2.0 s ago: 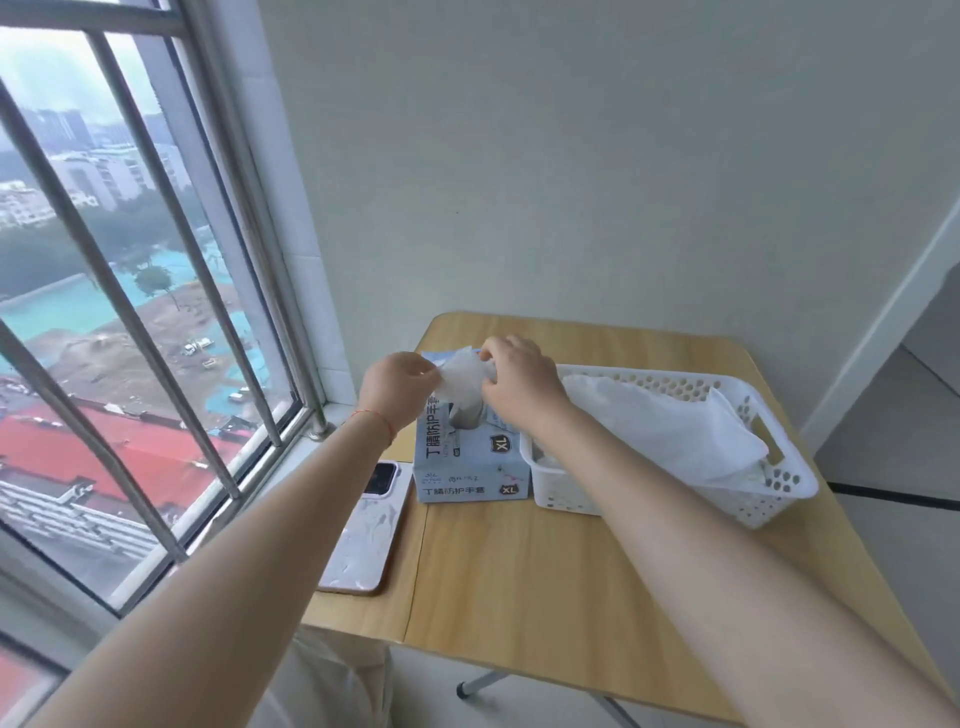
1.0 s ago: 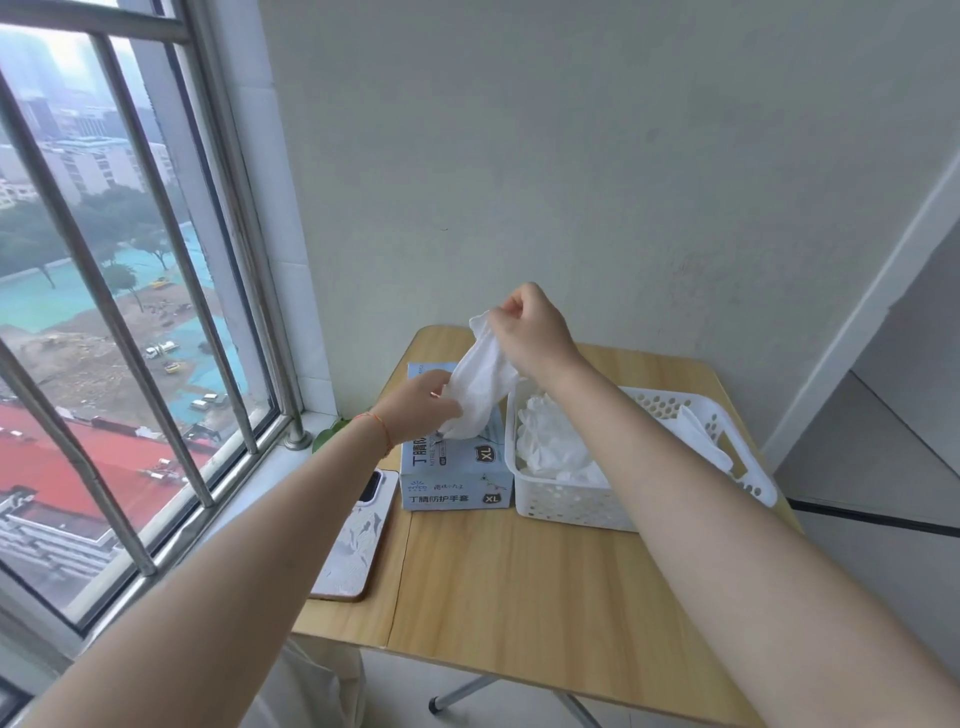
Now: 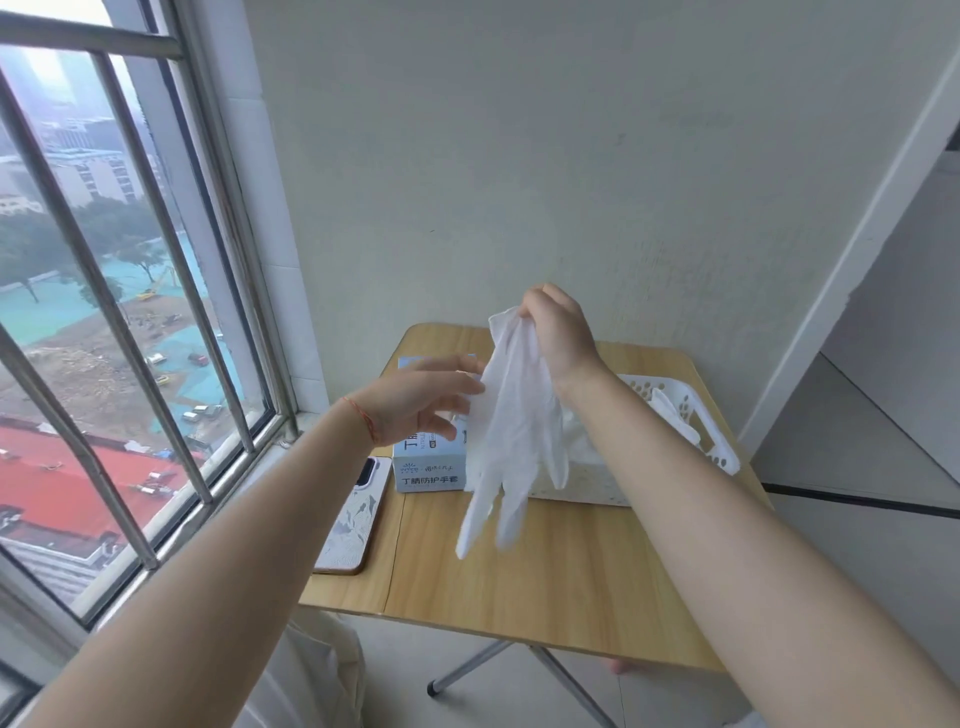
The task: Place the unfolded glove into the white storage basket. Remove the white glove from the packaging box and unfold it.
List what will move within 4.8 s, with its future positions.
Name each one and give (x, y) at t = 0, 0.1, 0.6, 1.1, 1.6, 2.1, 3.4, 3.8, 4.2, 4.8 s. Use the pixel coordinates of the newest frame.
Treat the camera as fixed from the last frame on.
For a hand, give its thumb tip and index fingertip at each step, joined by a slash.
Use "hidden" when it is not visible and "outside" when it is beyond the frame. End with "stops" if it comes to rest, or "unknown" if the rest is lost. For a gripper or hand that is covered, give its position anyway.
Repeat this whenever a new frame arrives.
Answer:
white disposable glove: (514, 420) (515, 418) (459, 401) (437, 402) (478, 402) (526, 389) (597, 416) stops
white disposable glove: hidden hidden hidden hidden (432, 378) (432, 378) (432, 378) (441, 391) (443, 393) (452, 396)
left hand: (481, 392)/(495, 383) (481, 412)/(494, 403) (435, 359)/(438, 363) (421, 344)/(429, 347) (463, 417)/(464, 426) (475, 383)/(480, 401) (572, 374)/(573, 368) (466, 439)/(421, 364) (464, 444)/(408, 365) (455, 365)/(438, 373)
right hand: (529, 303)/(538, 311) (521, 312)/(531, 318) (522, 328)/(524, 332) (485, 379)/(484, 379) (518, 310)/(516, 316) (592, 328)/(599, 337) (615, 372)/(622, 367) (469, 370)/(460, 372) (449, 365)/(448, 375) (458, 380)/(453, 375)

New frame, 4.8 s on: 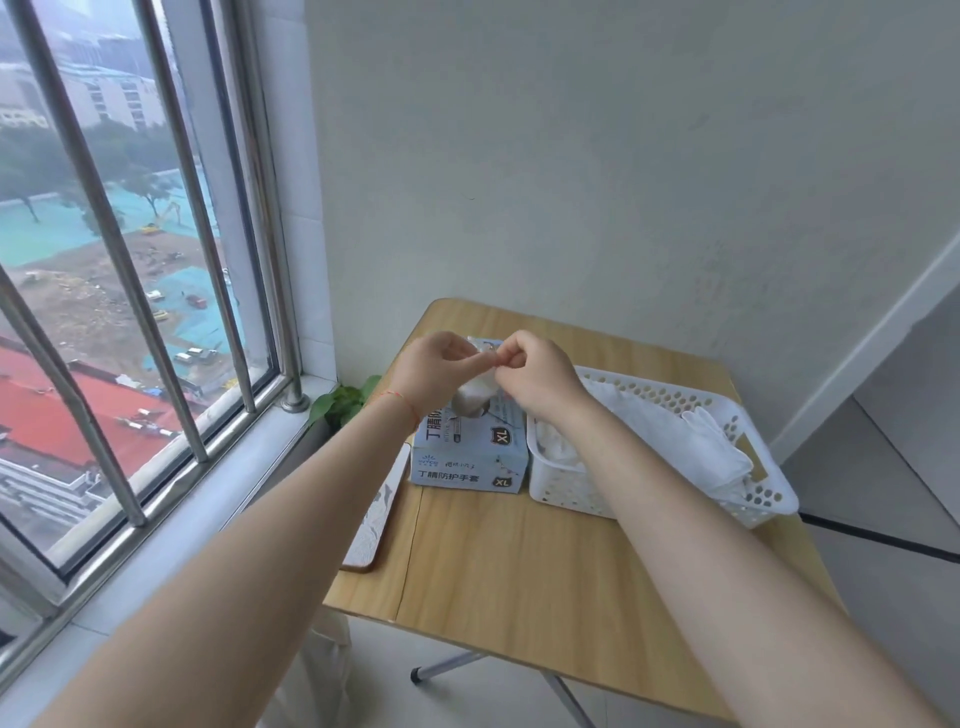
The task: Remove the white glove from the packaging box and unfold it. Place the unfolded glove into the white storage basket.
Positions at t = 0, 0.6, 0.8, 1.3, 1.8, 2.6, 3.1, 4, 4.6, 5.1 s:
white disposable glove: (480, 383) (472, 377) (475, 380) (491, 362) (526, 347) (558, 398) (577, 401) (675, 444) (670, 437) (670, 437)
white disposable glove: hidden hidden hidden hidden (467, 372) hidden hidden (486, 373) (475, 374) (486, 360)
left hand: (497, 352)/(475, 358) (473, 351)/(474, 349) (482, 352)/(481, 349) (482, 394)/(486, 365) (468, 399)/(482, 362) (545, 377)/(547, 382) (544, 374)/(549, 382) (657, 472)/(637, 410) (452, 361)/(444, 345) (474, 306)/(480, 303)
right hand: (498, 370)/(494, 363) (483, 352)/(488, 346) (475, 370)/(478, 348) (505, 340)/(507, 345) (560, 280)/(564, 294) (609, 284)/(645, 293) (661, 349)/(666, 354) (732, 429)/(727, 399) (523, 362)/(514, 364) (494, 324)/(494, 335)

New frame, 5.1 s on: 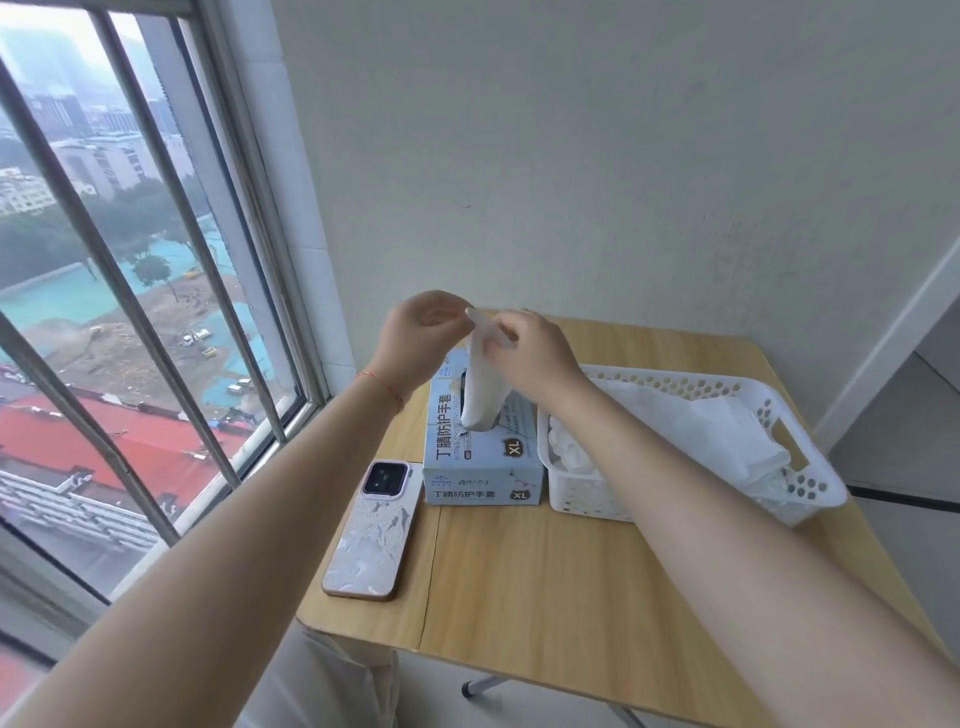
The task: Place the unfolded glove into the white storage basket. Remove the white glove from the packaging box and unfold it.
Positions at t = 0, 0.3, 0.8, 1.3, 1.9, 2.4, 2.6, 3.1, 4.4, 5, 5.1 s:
white disposable glove: (483, 375) (498, 376) (502, 375) (543, 353) (560, 374) (544, 384) (558, 408) (656, 428) (691, 436) stops
white disposable glove: hidden hidden hidden hidden hidden hidden hidden (483, 375) (506, 389) (476, 382) (480, 372)
left hand: (467, 320)/(473, 317) (488, 370)/(492, 353) (512, 373)/(507, 333) (515, 407)/(513, 356) (524, 304)/(539, 349) (522, 387)/(507, 406) (537, 374)/(533, 390) (626, 366)/(620, 366) (495, 374)/(493, 352) (461, 371)/(459, 375) (467, 368)/(465, 370)
right hand: (491, 336)/(492, 347) (523, 329)/(514, 332) (526, 326)/(518, 343) (575, 271)/(581, 293) (617, 255)/(653, 273) (599, 285)/(623, 295) (647, 334)/(646, 333) (764, 381)/(764, 378) (580, 365)/(572, 369) (493, 355)/(496, 357) (495, 343)/(502, 343)

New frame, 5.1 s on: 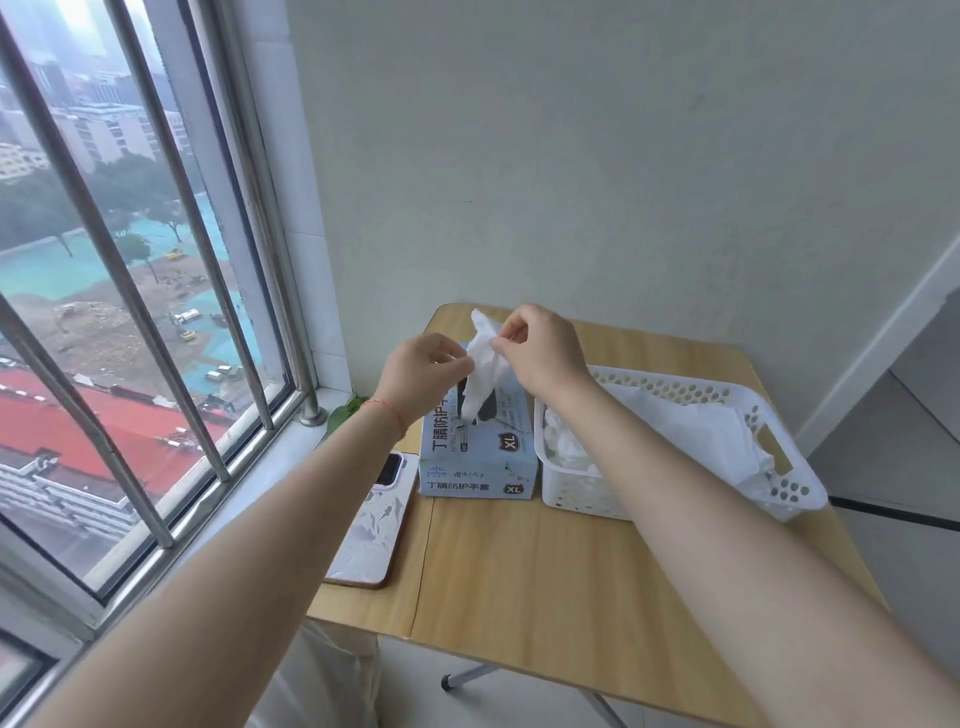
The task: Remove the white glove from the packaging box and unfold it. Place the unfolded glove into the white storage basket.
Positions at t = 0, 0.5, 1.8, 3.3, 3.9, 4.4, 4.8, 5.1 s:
white disposable glove: (482, 365) (510, 365) (478, 401) (638, 417) (690, 444) (680, 443) (681, 432) (681, 432)
left hand: (467, 361)/(465, 362) (491, 342)/(488, 351) (484, 334)/(473, 346) (600, 366)/(589, 381) (670, 471)/(659, 401) (654, 473)/(645, 416) (455, 378)/(437, 360) (442, 396)/(425, 396)
right hand: (496, 338)/(504, 338) (526, 305)/(522, 316) (498, 361)/(511, 342) (731, 391)/(720, 391) (753, 419)/(747, 382) (743, 408)/(731, 397) (555, 375)/(558, 390) (443, 472)/(479, 450)

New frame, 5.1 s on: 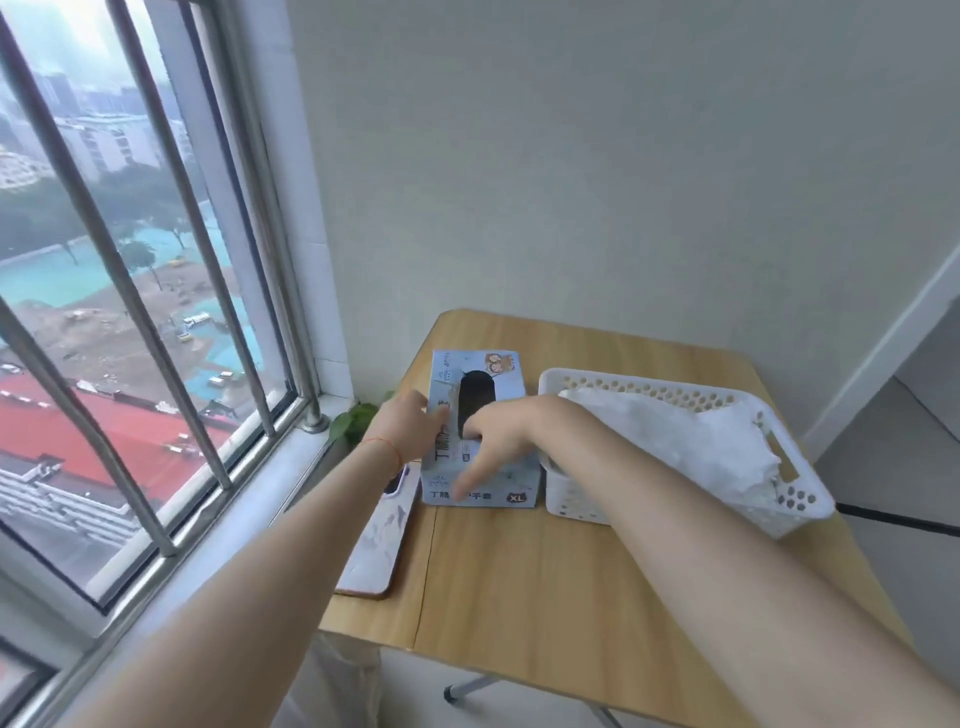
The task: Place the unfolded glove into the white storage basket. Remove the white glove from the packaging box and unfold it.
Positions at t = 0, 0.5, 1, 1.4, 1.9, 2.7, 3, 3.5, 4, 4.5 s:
white disposable glove: hidden hidden (477, 403) (486, 384) (487, 385) (522, 371) (519, 376) (516, 365) (531, 365) (563, 340)
left hand: (444, 404)/(426, 403) (444, 402)/(445, 377) (450, 398)/(459, 387) (510, 454)/(462, 389) (475, 381)/(468, 384) (506, 407)/(476, 406) (523, 376)/(514, 349) (519, 406)/(484, 358) (518, 410)/(483, 332) (497, 418)/(498, 428)
right hand: (445, 480)/(481, 457) (493, 424)/(487, 424) (473, 362)/(485, 362) (514, 331)/(513, 334) (507, 375)/(509, 357) (564, 315)/(555, 315) (518, 357)/(528, 354) (548, 308)/(541, 311) (532, 301)/(552, 303) (580, 283)/(576, 282)

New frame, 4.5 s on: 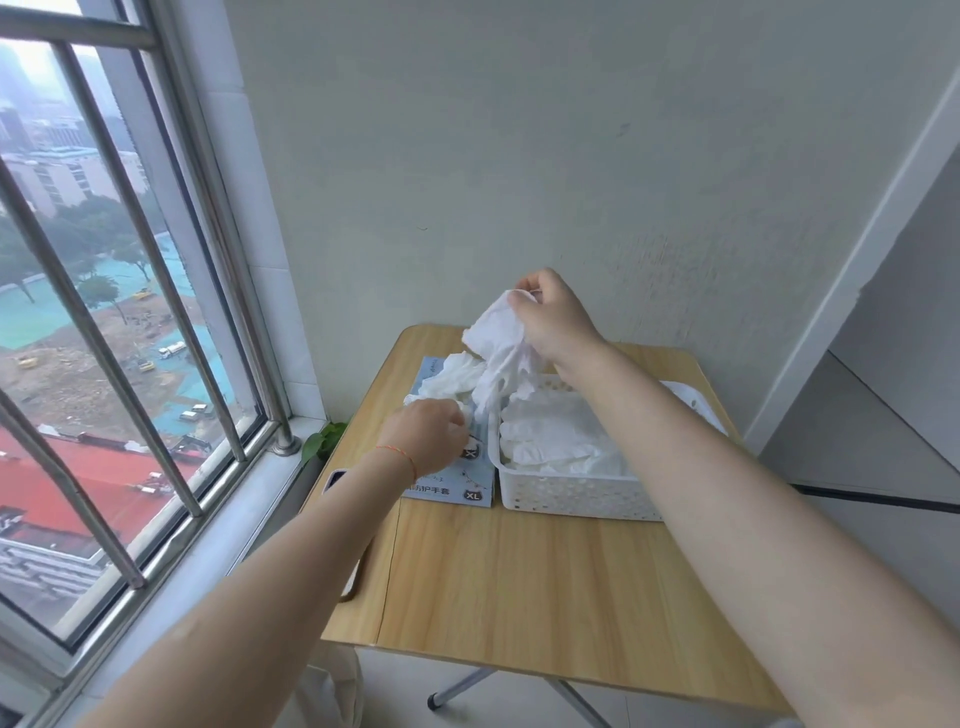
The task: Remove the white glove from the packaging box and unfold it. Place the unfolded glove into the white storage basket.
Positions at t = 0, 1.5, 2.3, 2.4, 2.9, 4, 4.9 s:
white disposable glove: (504, 345) (542, 389) (558, 424) (572, 423) (625, 439) (601, 439) (629, 431)
white disposable glove: (447, 381) (478, 385) (478, 385) (478, 385) (478, 385) (478, 385) (433, 410)
left hand: (453, 422)/(455, 432) (516, 415)/(509, 423) (543, 387)/(535, 395) (562, 385)/(555, 387) (627, 394)/(622, 376) (565, 412)/(577, 410) (449, 351)/(430, 364)
right hand: (516, 293)/(514, 292) (571, 297)/(593, 306) (646, 397)/(633, 393) (665, 408)/(649, 404) (690, 410)/(682, 381) (606, 405)/(625, 385) (450, 364)/(457, 368)

